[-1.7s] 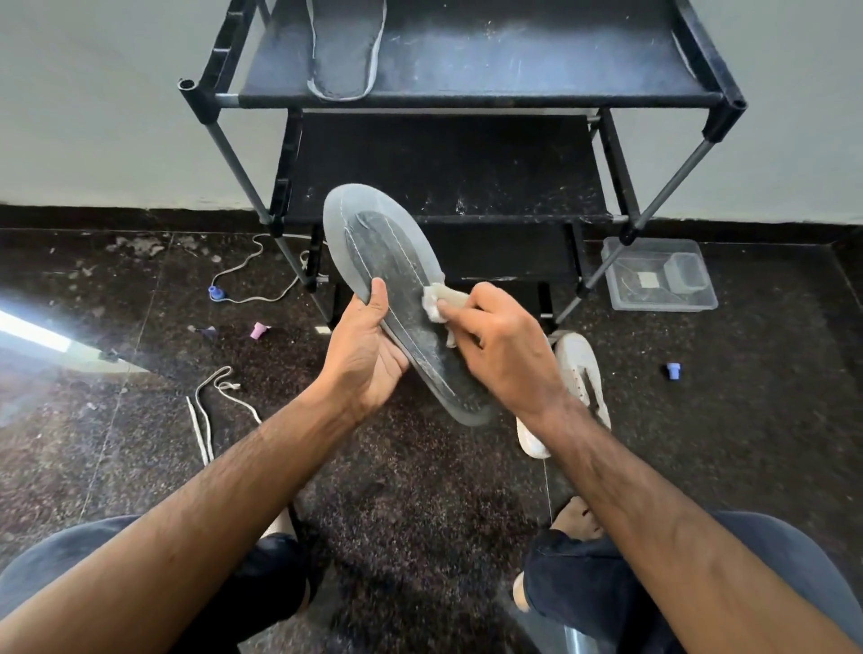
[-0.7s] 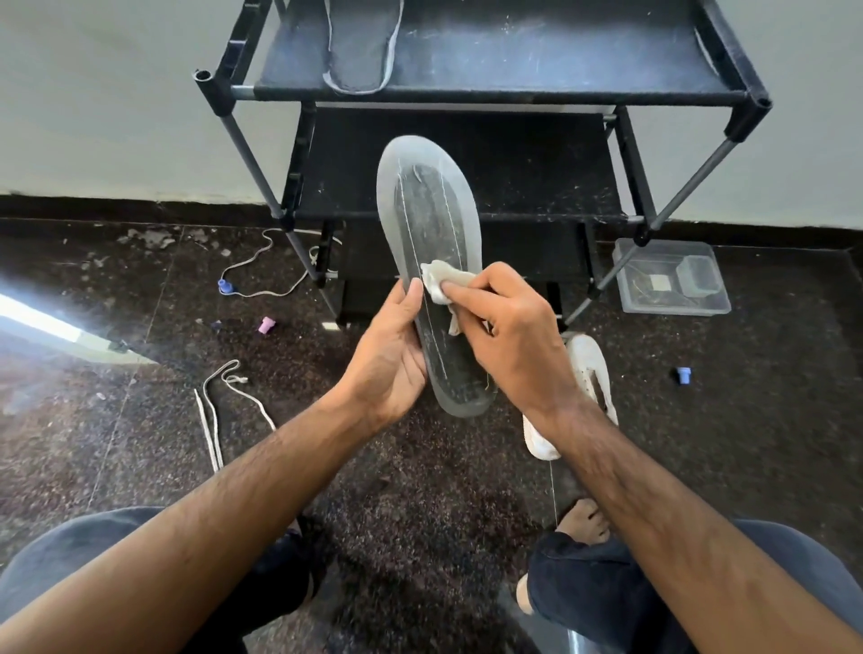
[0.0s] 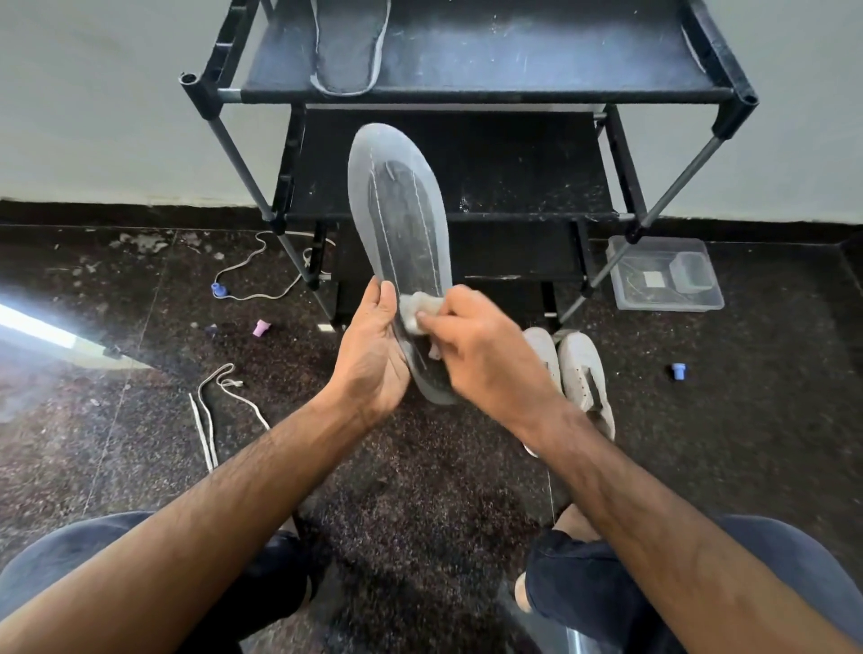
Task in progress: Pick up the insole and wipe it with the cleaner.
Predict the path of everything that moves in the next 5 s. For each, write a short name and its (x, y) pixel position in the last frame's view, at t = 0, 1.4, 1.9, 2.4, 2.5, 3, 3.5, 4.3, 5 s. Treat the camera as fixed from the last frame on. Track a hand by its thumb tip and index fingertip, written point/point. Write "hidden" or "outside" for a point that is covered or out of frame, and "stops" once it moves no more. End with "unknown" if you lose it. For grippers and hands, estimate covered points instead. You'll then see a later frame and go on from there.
dark insole with gray underside: (409, 263) (403, 262) (386, 269) (371, 255) (365, 253) (372, 259) (355, 250) (328, 238) (350, 255)
crumpled white wipe: (418, 312) (482, 287) (419, 313) (417, 322) (407, 354) (422, 305) (414, 323) (408, 354) (421, 318)
left hand: (387, 290)/(410, 269) (401, 292)/(419, 270) (394, 299)/(418, 288) (383, 289)/(408, 272) (380, 290)/(402, 273) (409, 299)/(421, 276) (389, 294)/(405, 271) (365, 284)/(376, 261) (387, 306)/(404, 281)
right hand: (430, 333)/(421, 324) (491, 291)/(482, 283) (432, 333)/(417, 319) (436, 340)/(423, 324) (424, 373)/(412, 364) (440, 327)/(424, 298) (431, 339)/(420, 319) (422, 359)/(410, 342) (439, 335)/(427, 313)

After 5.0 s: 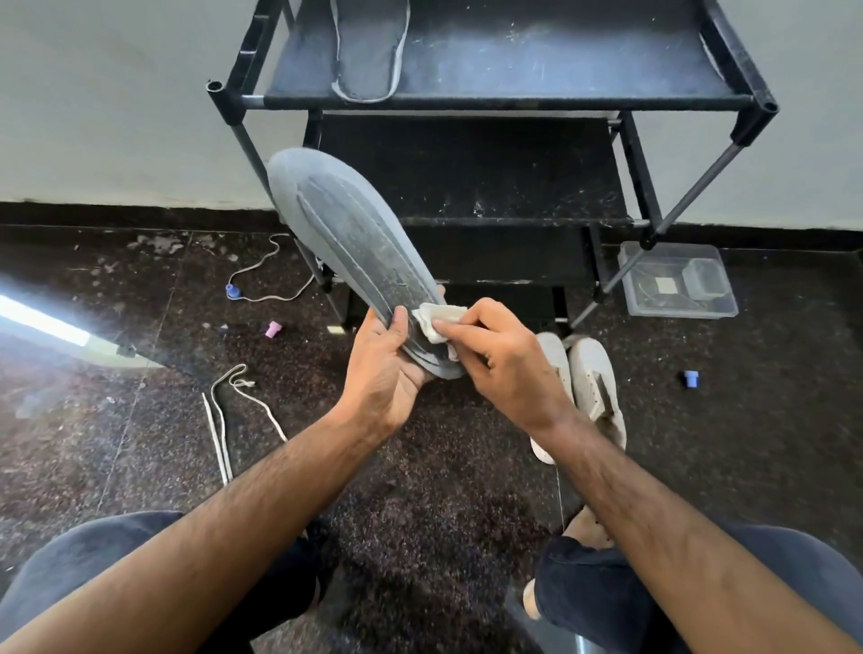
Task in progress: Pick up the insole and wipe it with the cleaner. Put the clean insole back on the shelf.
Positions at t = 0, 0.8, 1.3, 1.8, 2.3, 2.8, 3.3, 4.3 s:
dark insole with gray underside: (368, 259) (393, 287) (381, 209) (350, 96) (296, 29) (294, 59) (285, 37) (285, 37)
dark insole with gray underside: (369, 39) (369, 39) (369, 39) (369, 39) (369, 39) (369, 39) (371, 41) (425, 181)
crumpled white wipe: (437, 322) (480, 270) (416, 192) (429, 1) outside outside outside (531, 89)
left hand: (404, 310)/(420, 285) (406, 323)/(419, 296) (353, 234)/(391, 204) (278, 83)/(259, 86) (250, 11)/outside (262, 39)/(232, 9) (377, 12)/outside (423, 147)/(426, 131)
right hand: (454, 339)/(443, 317) (497, 280)/(485, 270) (438, 200)/(410, 198) (420, 39)/(394, 13) outside outside (463, 0)/outside (534, 116)/(532, 90)

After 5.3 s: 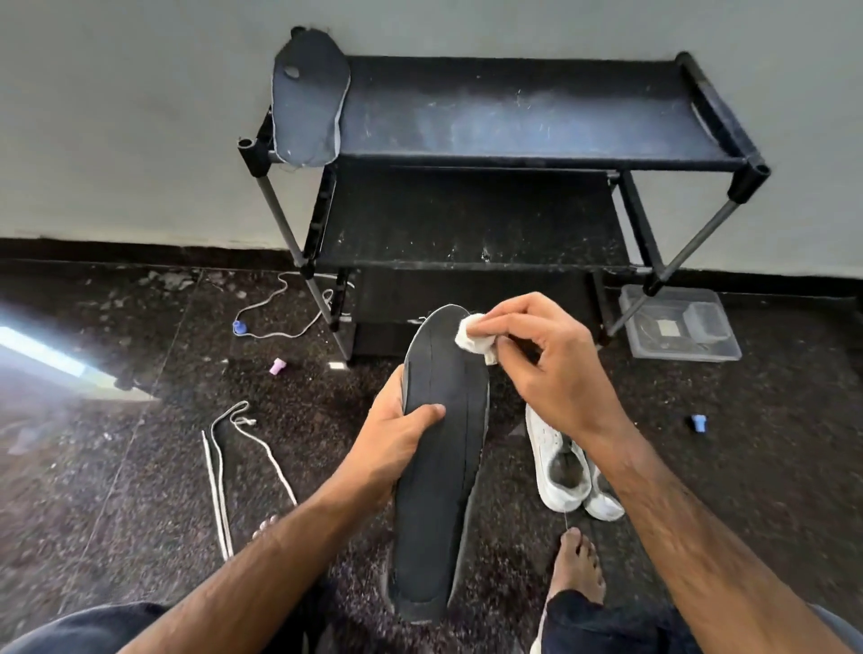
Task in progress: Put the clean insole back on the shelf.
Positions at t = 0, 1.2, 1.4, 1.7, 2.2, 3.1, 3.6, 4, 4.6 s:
dark insole with gray underside: (440, 458) (437, 493) (437, 499) (449, 503) (441, 475) (451, 442) (446, 439) (436, 420) (428, 409)
crumpled white wipe: (475, 336) (507, 322) (433, 390) (485, 330) (413, 390) (429, 372) (433, 368) (445, 368) (440, 373)
left hand: (443, 409)/(444, 365) (453, 440)/(458, 379) (454, 439)/(459, 382) (469, 448)/(470, 396) (457, 443)/(459, 396) (449, 422)/(459, 368) (445, 420)/(450, 366) (435, 407)/(437, 362) (423, 400)/(432, 367)
right hand: (499, 338)/(474, 328) (517, 331)/(511, 315) (447, 395)/(434, 389) (492, 337)/(490, 326) (425, 390)/(418, 383) (439, 380)/(431, 376) (447, 386)/(435, 381) (452, 373)/(451, 372) (453, 385)/(447, 384)

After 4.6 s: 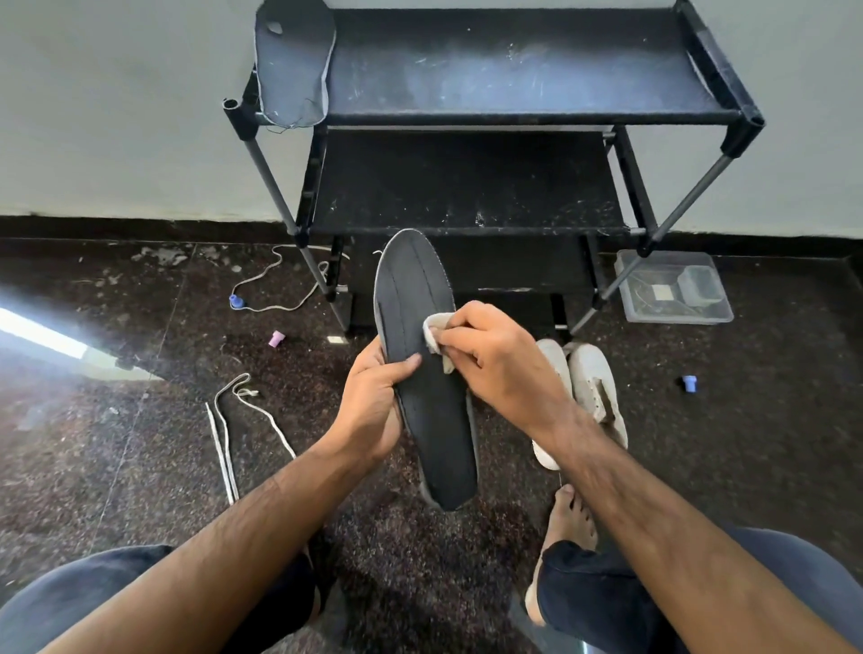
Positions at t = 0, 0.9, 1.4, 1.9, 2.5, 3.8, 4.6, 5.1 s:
dark insole with gray underside: (425, 369) (422, 345) (415, 330) (410, 334) (404, 323) (381, 288) (380, 286) (368, 281)
crumpled white wipe: (436, 333) (402, 379) (403, 366) (482, 313) (434, 331) (419, 346) (484, 302) (422, 410)
left hand: (420, 361)/(428, 329) (361, 305)/(432, 310) (380, 299)/(430, 310) (386, 312)/(405, 308) (376, 309)/(405, 302) (407, 321)/(429, 321) (392, 312)/(419, 305) (374, 305)/(399, 298)
right hand: (448, 344)/(443, 344) (419, 377)/(394, 368) (419, 370)/(403, 354) (494, 323)/(487, 325) (444, 346)/(438, 341) (423, 360)/(416, 353) (492, 311)/(488, 308) (437, 409)/(419, 404)

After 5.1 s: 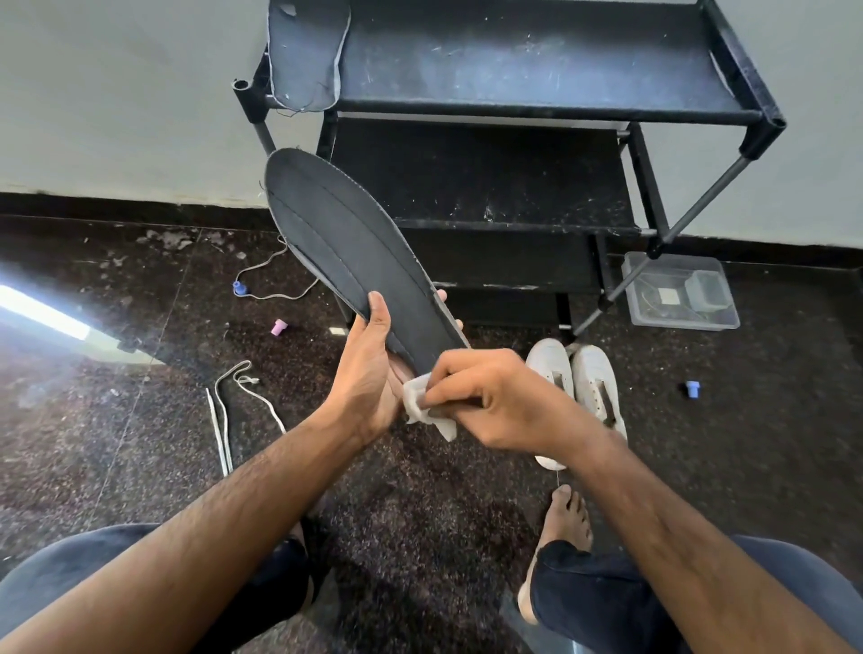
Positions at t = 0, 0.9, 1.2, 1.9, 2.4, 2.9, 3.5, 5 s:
dark insole with gray underside: (374, 271) (346, 262) (342, 261) (329, 249) (406, 267) (471, 314) (423, 384) (450, 438)
crumpled white wipe: (423, 403) (432, 338) (488, 301) (429, 344) (476, 315) (489, 293) (494, 293) (482, 290)
left hand: (379, 296)/(404, 289) (398, 307)/(429, 287) (396, 300)/(422, 280) (389, 306)/(412, 285) (410, 328)/(420, 301) (480, 387)/(440, 298) (427, 325)/(431, 297) (469, 408)/(475, 315)
right hand: (438, 403)/(420, 397) (446, 355)/(435, 341) (493, 316)/(491, 312) (432, 356)/(429, 350) (488, 315)/(475, 315) (501, 290)/(486, 285) (505, 300)/(499, 296) (498, 300)/(487, 303)

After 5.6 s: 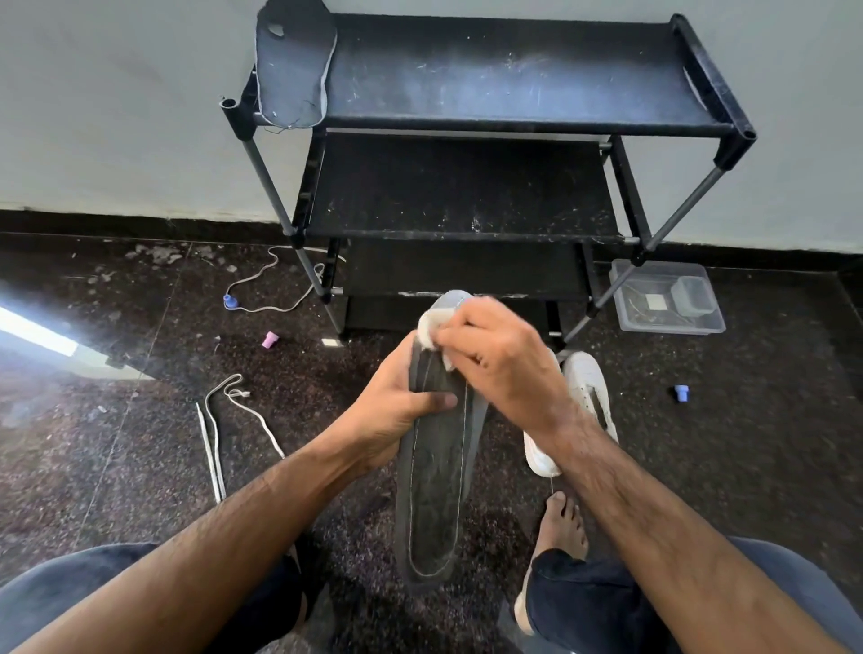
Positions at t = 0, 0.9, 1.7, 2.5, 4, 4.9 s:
dark insole with gray underside: (440, 438) (443, 395) (430, 393) (420, 380) (430, 350) (410, 329)
crumpled white wipe: (433, 328) (489, 294) (419, 341) (396, 358) (473, 312) (432, 327)
left hand: (460, 404)/(458, 344) (456, 393)/(441, 319) (430, 380)/(433, 309) (364, 306)/(423, 313) (391, 326)/(416, 313) (374, 315)/(405, 305)
right hand: (448, 341)/(444, 350) (497, 300)/(489, 290) (434, 352)/(424, 329) (416, 382)/(394, 362) (484, 321)/(477, 321) (445, 338)/(442, 330)

